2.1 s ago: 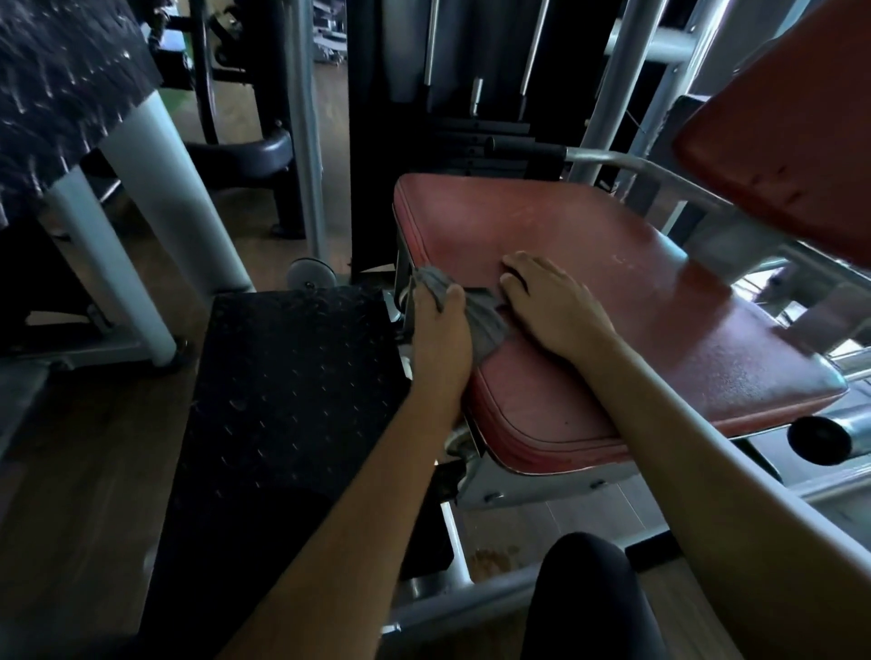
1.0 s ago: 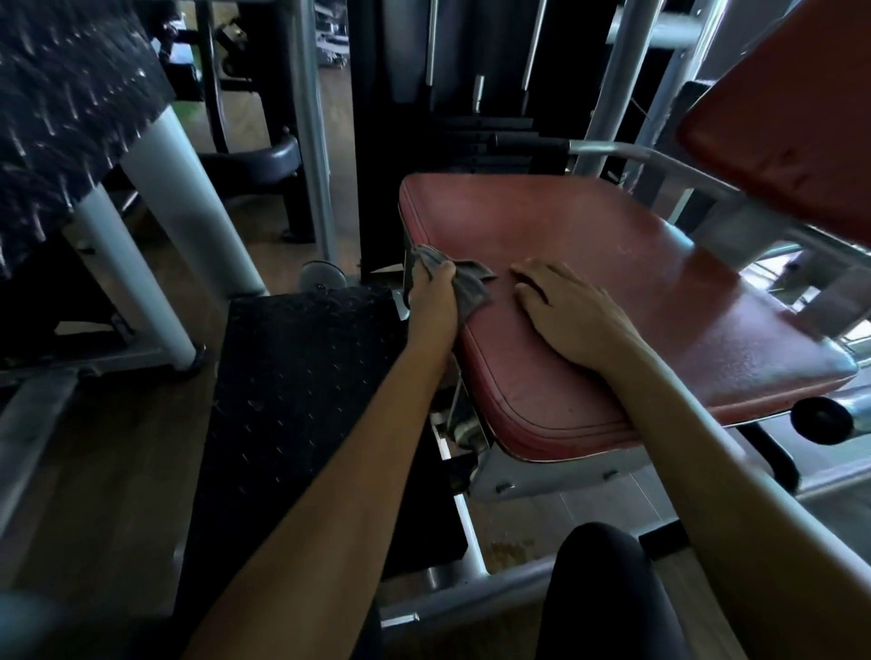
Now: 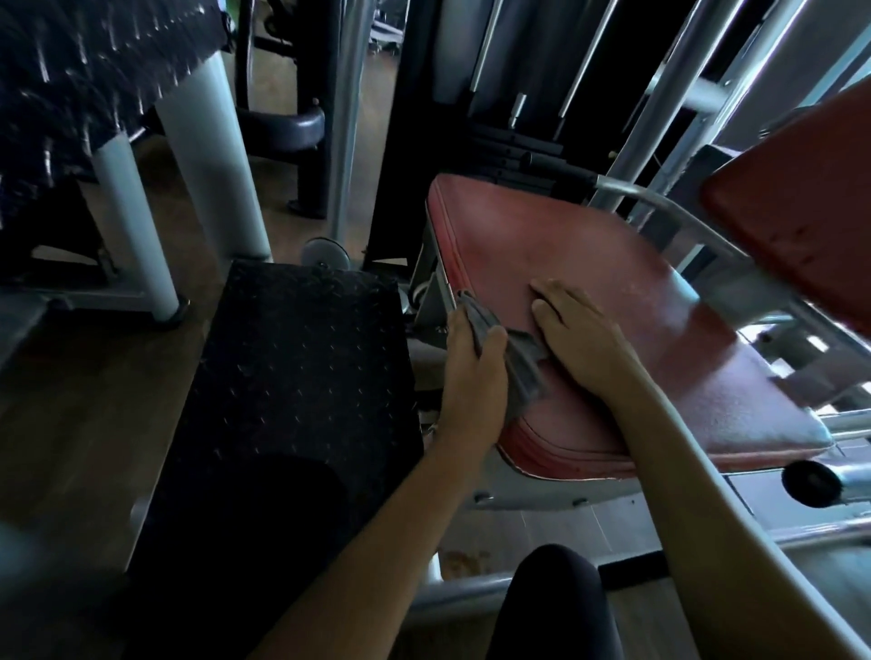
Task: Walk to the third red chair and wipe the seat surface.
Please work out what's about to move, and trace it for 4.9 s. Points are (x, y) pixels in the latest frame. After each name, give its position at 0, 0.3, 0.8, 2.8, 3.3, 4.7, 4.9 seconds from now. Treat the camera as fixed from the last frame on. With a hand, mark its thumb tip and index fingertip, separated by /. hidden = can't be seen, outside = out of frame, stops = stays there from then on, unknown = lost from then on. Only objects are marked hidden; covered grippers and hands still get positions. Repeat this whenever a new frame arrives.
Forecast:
gray cleaning cloth: (505, 357) (477, 326) (533, 422) (584, 408) (565, 438) (558, 442) (577, 448)
left hand: (497, 322)/(462, 299) (492, 300)/(458, 285) (535, 393)/(475, 353) (585, 311)/(607, 308) (619, 366)/(641, 362) (629, 387)/(649, 371) (631, 389)/(652, 372)
right hand: (538, 301)/(532, 279) (538, 303)/(532, 280) (564, 323)/(551, 297) (573, 374)/(630, 369) (567, 424)/(649, 479) (586, 438)/(655, 459) (599, 447)/(660, 462)

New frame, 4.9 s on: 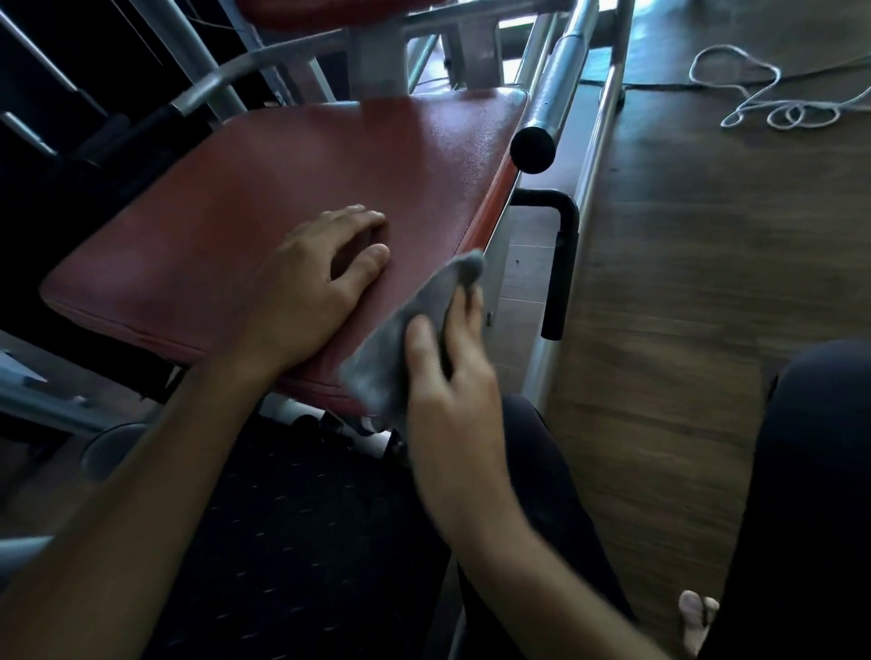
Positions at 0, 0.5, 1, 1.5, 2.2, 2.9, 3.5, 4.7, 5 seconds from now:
gray cleaning cloth: (406, 343) (404, 354) (417, 333) (374, 423) (390, 417) (410, 385) (428, 368) (468, 254) (441, 374)
right hand: (411, 326)/(457, 269) (413, 318)/(454, 259) (425, 283)/(485, 232) (382, 381)/(449, 311) (409, 341)/(452, 278) (419, 303)/(451, 257) (403, 331)/(454, 267) (436, 242)/(468, 212) (427, 258)/(455, 226)

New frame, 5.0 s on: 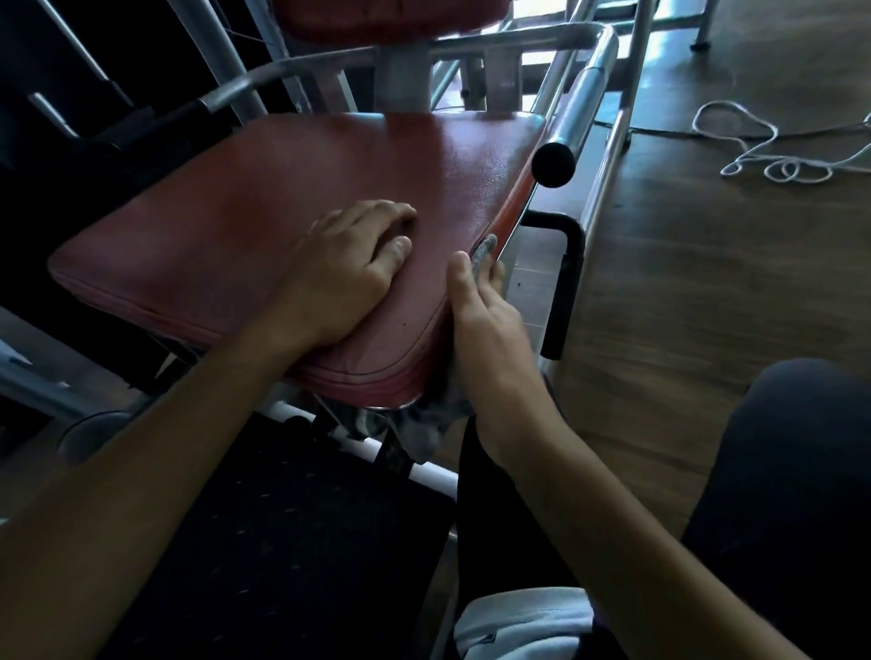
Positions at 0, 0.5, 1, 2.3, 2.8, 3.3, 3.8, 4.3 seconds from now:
gray cleaning cloth: (446, 374) (412, 433) (444, 379) (453, 348) (477, 299) (444, 390) (440, 378) (524, 201)
right hand: (444, 257)/(472, 232) (413, 340)/(462, 275) (433, 266)/(458, 240) (413, 340)/(464, 279) (443, 255)/(494, 231) (388, 364)/(449, 293) (441, 282)/(473, 250) (480, 148)/(516, 147)

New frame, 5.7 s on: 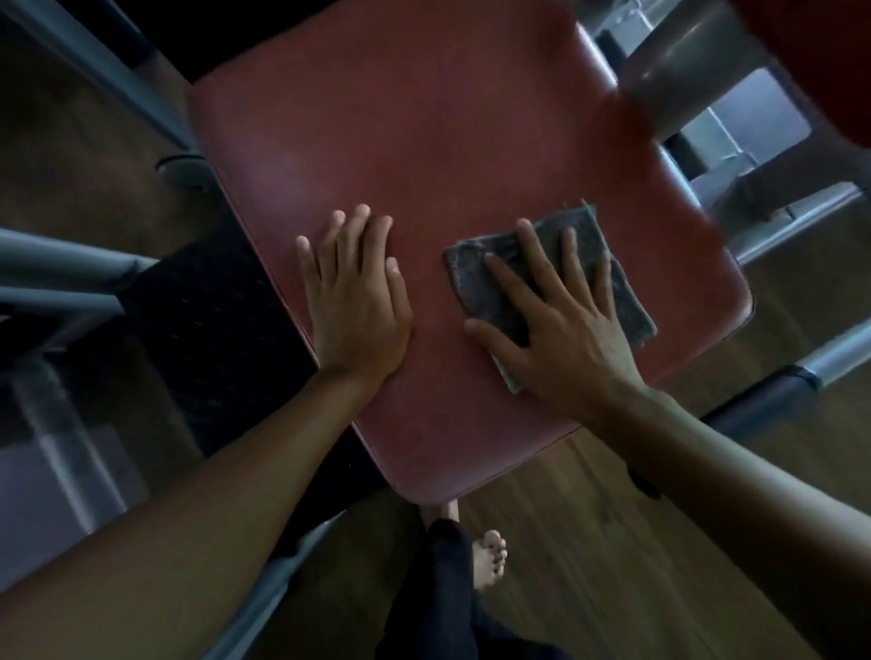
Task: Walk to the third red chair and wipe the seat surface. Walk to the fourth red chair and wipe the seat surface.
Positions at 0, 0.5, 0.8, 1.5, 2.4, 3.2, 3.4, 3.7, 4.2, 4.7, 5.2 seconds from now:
gray cleaning cloth: (548, 294) (544, 292) (542, 292) (527, 283) hidden hidden hidden hidden hidden hidden hidden
left hand: (384, 258)/(376, 220) (381, 257)/(373, 219) (385, 266)/(373, 222) (395, 298)/(390, 255) unknown
right hand: (470, 322)/(491, 246) (471, 336)/(493, 248) (478, 330)/(491, 253) (518, 291)/(496, 259) unknown

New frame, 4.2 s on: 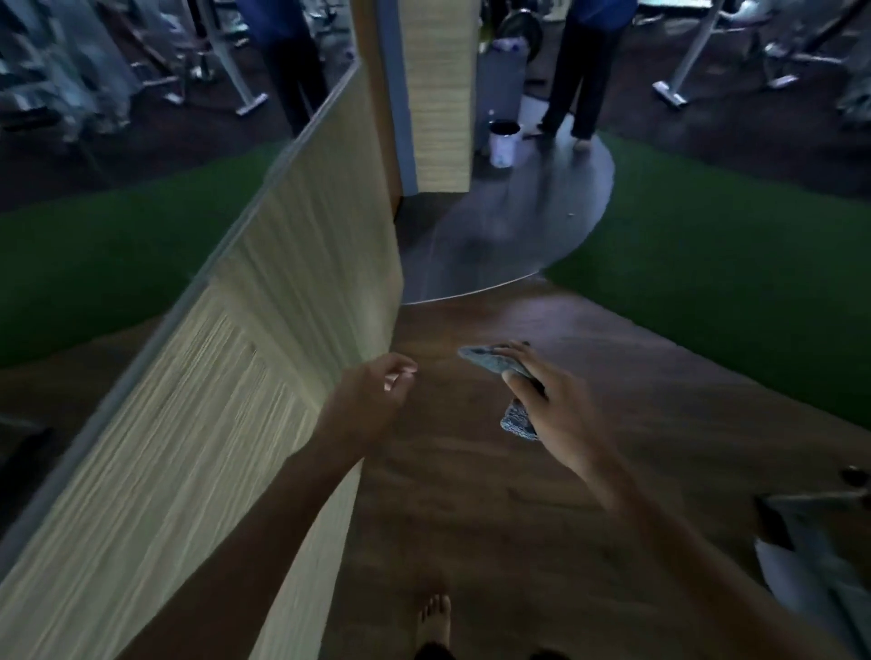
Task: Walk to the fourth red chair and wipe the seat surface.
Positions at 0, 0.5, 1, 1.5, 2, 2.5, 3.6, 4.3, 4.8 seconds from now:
gray cleaning cloth: (508, 381) (609, 225) (754, 170) outside outside outside outside outside outside
left hand: (408, 373)/(416, 370) (551, 204)/(556, 209) (713, 149)/(720, 155) outside outside outside outside outside outside
right hand: (507, 369)/(493, 344) (614, 219)/(610, 202) (756, 166)/(764, 157) outside outside outside outside outside outside

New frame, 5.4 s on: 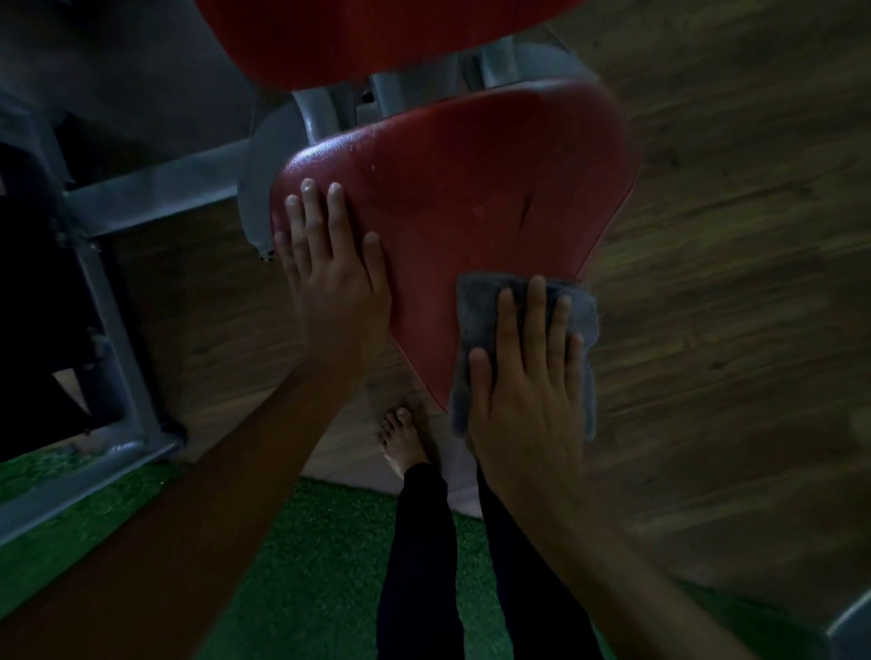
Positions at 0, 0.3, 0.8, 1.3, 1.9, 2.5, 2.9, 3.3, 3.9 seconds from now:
gray cleaning cloth: (525, 354) (536, 300) (550, 269) (545, 228) (548, 219) (502, 200) (435, 177) (449, 272) (421, 271)
left hand: (365, 229)/(324, 186) (364, 230)/(324, 187) (394, 229)/(329, 183) (403, 227)/(331, 183) (399, 228)/(329, 186) (510, 178)/(483, 141) (476, 150)/(418, 101) (498, 257)/(441, 205) (473, 257)/(413, 208)
right hand: (485, 348)/(521, 297) (500, 285)/(534, 239) (507, 261)/(543, 206) (496, 239)/(502, 174) (509, 231)/(502, 167) (555, 102)/(544, 64) (543, 146)/(547, 83) (540, 144)/(548, 81) (536, 143)/(549, 81)

